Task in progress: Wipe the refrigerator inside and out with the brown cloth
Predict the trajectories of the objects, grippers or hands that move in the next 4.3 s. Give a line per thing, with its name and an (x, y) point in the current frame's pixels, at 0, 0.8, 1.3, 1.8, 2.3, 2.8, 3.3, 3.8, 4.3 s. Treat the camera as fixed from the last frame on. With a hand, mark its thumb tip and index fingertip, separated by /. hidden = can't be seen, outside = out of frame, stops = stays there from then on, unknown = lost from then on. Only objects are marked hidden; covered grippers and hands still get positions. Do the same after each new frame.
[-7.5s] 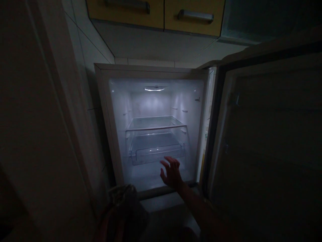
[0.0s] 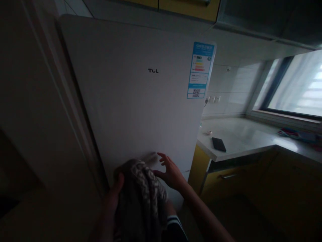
brown patterned cloth: (140, 198) (121, 185) (121, 188) (147, 173) (144, 171) (152, 178) (155, 172) (153, 163) (145, 173)
left hand: (126, 173)/(134, 171) (107, 170)/(106, 167) (103, 170)/(103, 169) (117, 165)/(116, 167) (117, 152)/(116, 150) (120, 151)/(117, 154) (122, 154)/(117, 154) (114, 140)/(109, 140) (107, 133)/(105, 130)
right hand: (154, 173)/(157, 156) (155, 181)/(152, 200) (159, 174)/(157, 162) (174, 148)/(182, 137) (178, 140)/(181, 130) (183, 145)/(185, 136) (183, 142)/(185, 135) (196, 140)/(201, 135) (190, 141)/(190, 133)

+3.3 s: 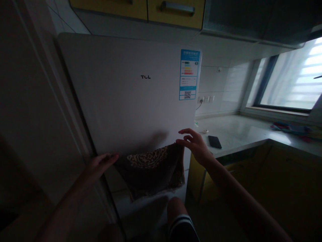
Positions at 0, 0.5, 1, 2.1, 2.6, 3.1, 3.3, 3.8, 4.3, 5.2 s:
brown patterned cloth: (152, 171) (149, 161) (142, 171) (129, 173) (145, 159) (141, 180) (140, 165) (152, 174) (151, 174) (149, 198)
left hand: (120, 155)/(116, 156) (112, 143)/(107, 143) (105, 136)/(103, 134) (92, 130)/(84, 123) (107, 133)/(98, 125) (110, 146)/(108, 146) (113, 146)/(110, 146) (150, 155)/(157, 141) (136, 163)/(135, 158) (131, 182)/(127, 179)
right hand: (177, 140)/(179, 134) (187, 137)/(191, 132) (182, 139)/(181, 131) (176, 147)/(177, 144) (184, 123)/(186, 129) unknown

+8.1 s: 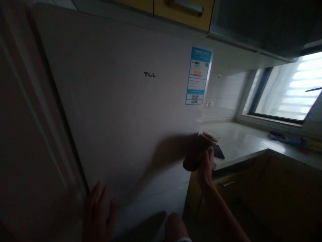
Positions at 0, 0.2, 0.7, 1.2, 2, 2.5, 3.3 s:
brown patterned cloth: (201, 151) (183, 133) (191, 98) (142, 154) (119, 37) (119, 147) (159, 165)
left hand: (113, 198)/(104, 186) (116, 179)/(107, 171) (117, 179)/(109, 172) (116, 179)/(110, 171) (115, 178)/(108, 172) (109, 182)/(108, 174) (112, 185)/(112, 176)
right hand: (196, 148)/(198, 138) (172, 139)/(188, 128) (185, 103)/(197, 85) (144, 173)/(131, 168) (89, 41)/(110, 6) (125, 163)/(105, 160) (167, 175)/(154, 167)

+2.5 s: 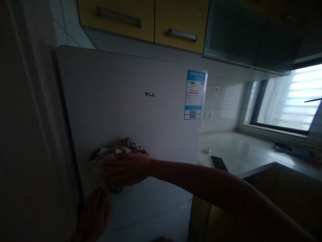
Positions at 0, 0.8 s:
brown patterned cloth: (119, 163) (159, 183)
right hand: (124, 181)/(104, 178) (167, 195)/(154, 186)

